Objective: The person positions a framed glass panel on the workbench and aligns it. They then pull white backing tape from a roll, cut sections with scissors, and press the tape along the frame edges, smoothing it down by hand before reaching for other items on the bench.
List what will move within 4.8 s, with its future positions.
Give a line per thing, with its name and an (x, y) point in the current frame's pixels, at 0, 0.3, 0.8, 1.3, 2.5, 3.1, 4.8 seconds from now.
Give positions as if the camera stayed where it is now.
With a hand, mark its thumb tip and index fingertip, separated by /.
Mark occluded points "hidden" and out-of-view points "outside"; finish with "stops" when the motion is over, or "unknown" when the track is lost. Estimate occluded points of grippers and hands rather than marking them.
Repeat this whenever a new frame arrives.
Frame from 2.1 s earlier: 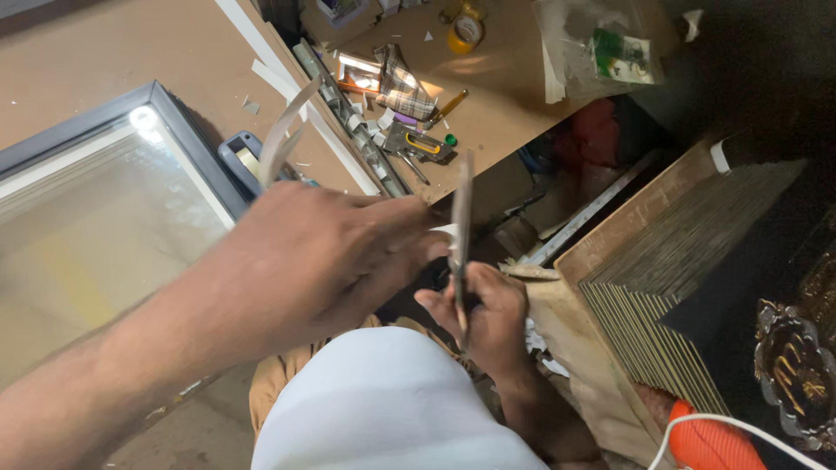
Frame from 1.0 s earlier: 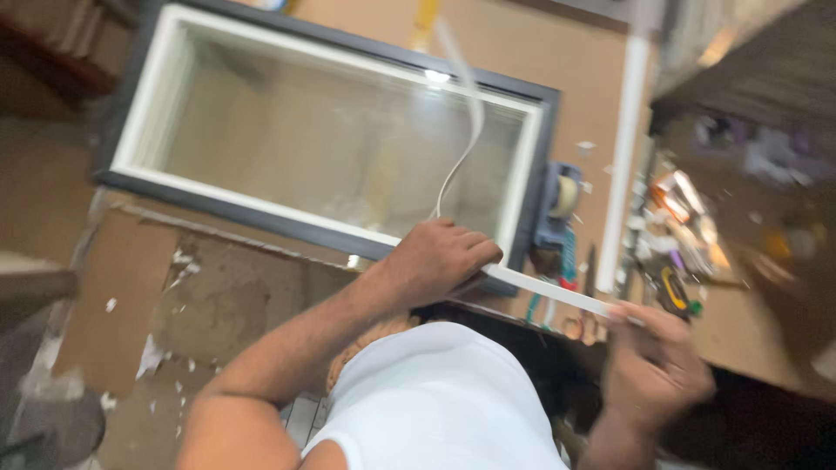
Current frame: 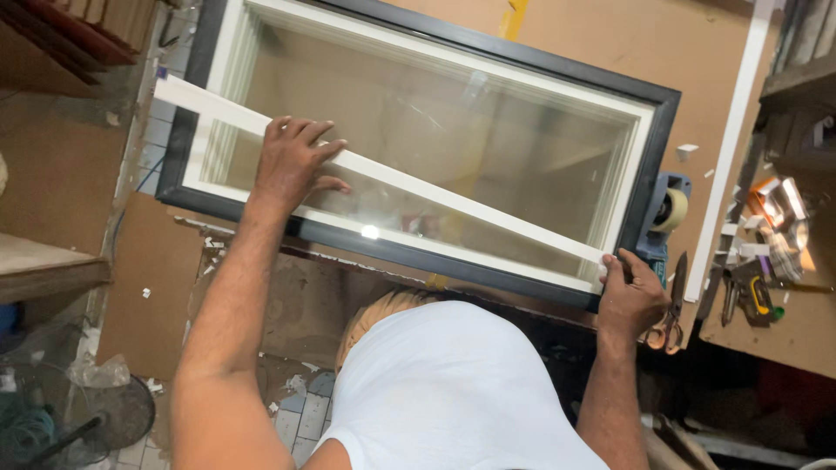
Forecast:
long white strip: (385, 175) (399, 207) (406, 247) stops
long white strip: (385, 175) (390, 182) (390, 182) (390, 182) (424, 88) (442, 57) (496, 59)
left hand: (346, 188)/(341, 144) (326, 205)/(294, 140) (242, 206)/(192, 173) (206, 215)/(180, 196) (301, 60)/(271, 27) (312, 51)/(290, 24) unknown
right hand: (610, 260)/(622, 253) (608, 282)/(610, 277) (603, 300)/(626, 295) (602, 296)/(633, 288) (567, 175)/(628, 143) (579, 142)/(638, 116) (597, 326)/(622, 322)

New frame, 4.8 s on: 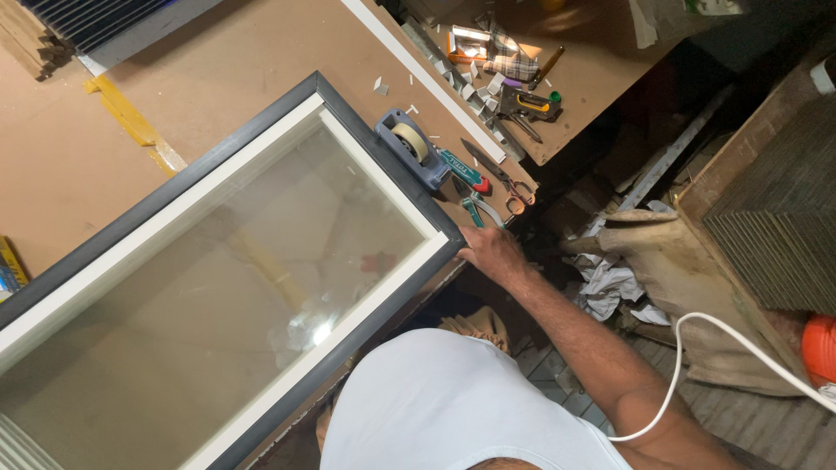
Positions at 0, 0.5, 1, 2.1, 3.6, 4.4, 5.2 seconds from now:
short white strip: hidden hidden hidden (644, 66) (414, 169) (414, 191) (431, 229)
short white strip: hidden hidden hidden (444, 147) (414, 169) (414, 191) (410, 185)
right hand: (456, 257)/(464, 237) (492, 160)/(498, 161) (491, 148)/(503, 143) (762, 55)/(760, 58) (528, 225)/(501, 210) (531, 239)/(516, 217) (521, 221)/(505, 209)

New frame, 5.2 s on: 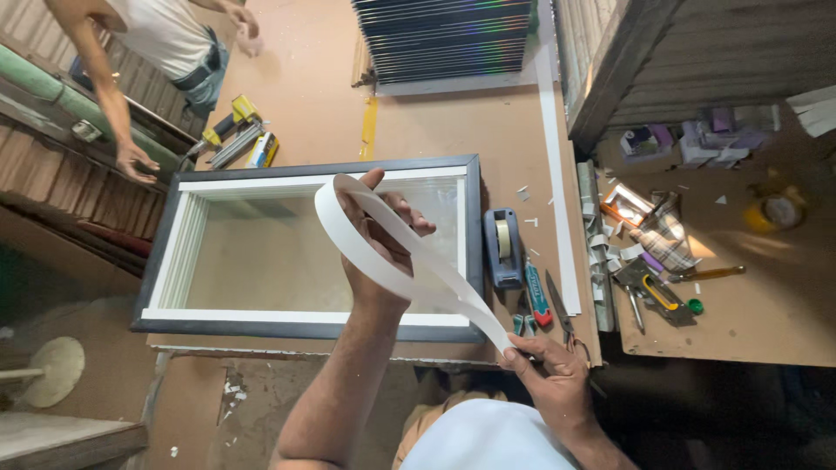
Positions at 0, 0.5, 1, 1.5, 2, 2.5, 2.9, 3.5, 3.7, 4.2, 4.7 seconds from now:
metal scissors: (562, 317) (562, 317) (562, 317) (562, 317) (562, 317) (562, 317) (572, 328) (567, 375) (540, 377) (549, 370) (564, 328)
short white strip: (411, 287) (427, 272) (440, 269) (420, 299) (429, 371) (432, 383) (422, 360) (436, 321) (451, 318) (453, 318) (453, 272)
short white strip: (421, 251) (434, 248) (441, 269) (421, 299) (420, 379) (417, 394) (410, 369) (433, 328) (449, 324) (449, 324) (452, 274)
left hand: (347, 199)/(381, 171) (386, 264)/(419, 222) (414, 242)/(431, 233) (411, 239)/(426, 243) (505, 383)/(487, 380) (494, 401)/(471, 403) (479, 362)/(475, 358) (487, 319)/(487, 325) (506, 322)/(504, 318) (526, 329)/(515, 323) (444, 279)/(460, 285)
right hand: (511, 357)/(508, 338) (517, 355)/(514, 337) (520, 361)/(517, 343) (508, 368)/(508, 346) (517, 388)/(521, 382) (516, 394)/(516, 407) (568, 358)/(581, 354) (550, 424)/(562, 412) (522, 436)/(548, 412) (522, 408)/(553, 411) (546, 355)/(564, 372)

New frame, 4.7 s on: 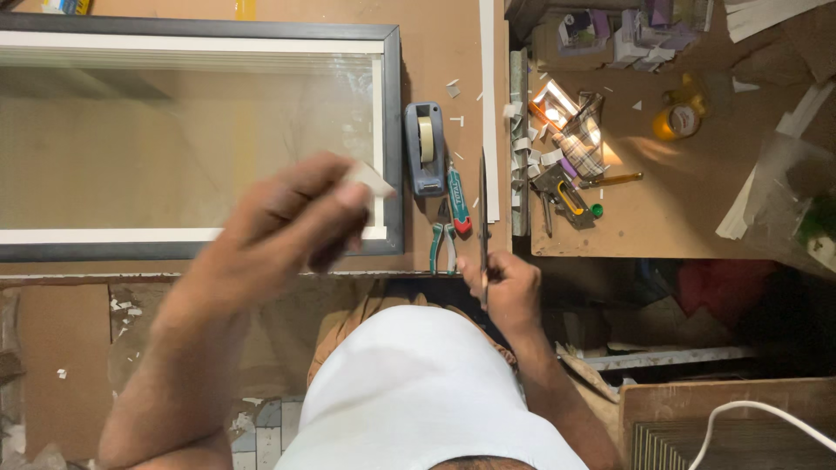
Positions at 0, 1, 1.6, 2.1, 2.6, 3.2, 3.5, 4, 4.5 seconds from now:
metal scissors: (483, 238) (457, 199) stops
short white strip: (359, 183) (351, 104) (376, 135) stops
short white strip: (359, 183) (324, 135) (311, 116) (307, 129) stops
left hand: (345, 193)/(369, 200) (336, 152)/(347, 155) (306, 160)/(299, 123) (360, 197)/(368, 166) (363, 200)/(371, 171) (361, 199)/(369, 168) (361, 216)/(371, 170) (360, 234)/(375, 172) (362, 233)/(377, 173)
right hand: (463, 266)/(480, 281) (351, 200)/(358, 196) (373, 205)/(388, 203) (400, 197)/(412, 202) (428, 181)/(435, 187) (428, 194)/(431, 197) (432, 197)/(435, 196) (366, 230)/(369, 210) (367, 235)/(385, 214)

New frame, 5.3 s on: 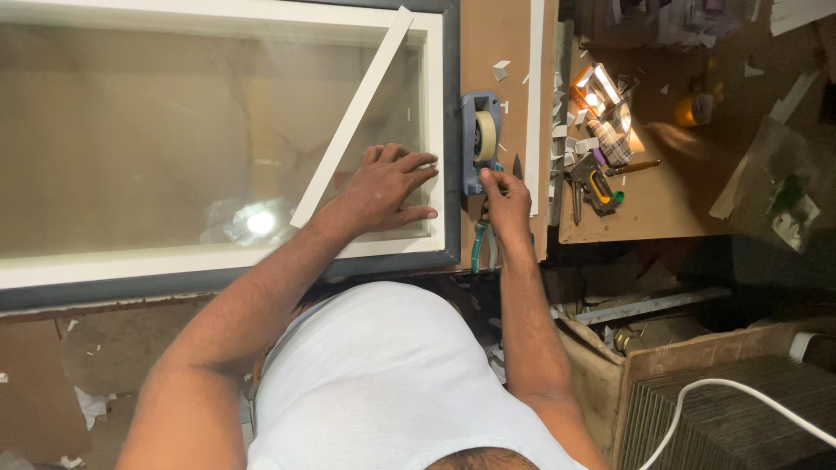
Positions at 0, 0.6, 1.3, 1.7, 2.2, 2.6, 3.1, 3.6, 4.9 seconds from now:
short white strip: (350, 120) (350, 120) hidden hidden hidden hidden hidden (303, 136) (65, 248)
left hand: (430, 218)/(433, 169) (419, 64)/(410, 23) (429, 64)/(410, 13) (428, 62)/(410, 12) (430, 60)/(403, 12) (430, 60)/(406, 7) (431, 61)/(416, 5) (327, 139)/(329, 114) (59, 351)/(78, 325)
right hand: (484, 172)/(486, 175) (482, 194)/(480, 197) (519, 150)/(519, 157) (454, 0)/outside (420, 3)/outside (437, 1)/outside (482, 60)/(455, 11) (490, 190)/(496, 185) (475, 183)/(476, 182)

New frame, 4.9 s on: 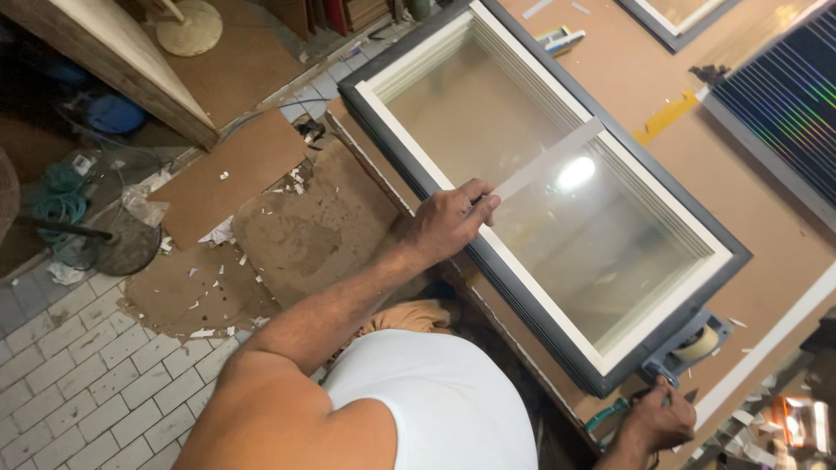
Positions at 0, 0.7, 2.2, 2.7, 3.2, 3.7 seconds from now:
short white strip: (529, 174) (497, 133) (432, 66) (418, 42) (414, 60) (414, 59)
left hand: (498, 198)/(494, 199) (442, 129)/(446, 130) (330, 38)/(344, 34) (353, 48)/(368, 38) (367, 83)/(390, 64) (361, 97)/(392, 73)
right hand: (662, 383)/(660, 384) (489, 178)/(527, 171) (426, 55)/(458, 47) (417, 56)/(453, 51) (348, 97)/(369, 76) (346, 97)/(370, 83)

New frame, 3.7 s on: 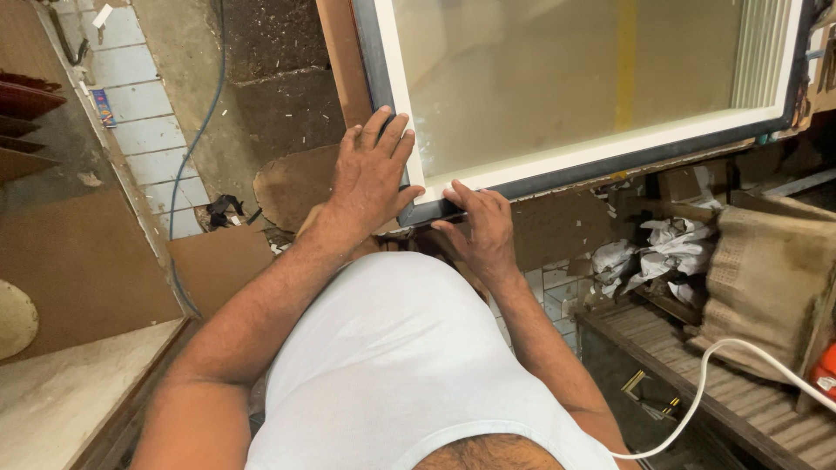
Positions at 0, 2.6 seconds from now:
right hand: (440, 219)/(456, 184) outside

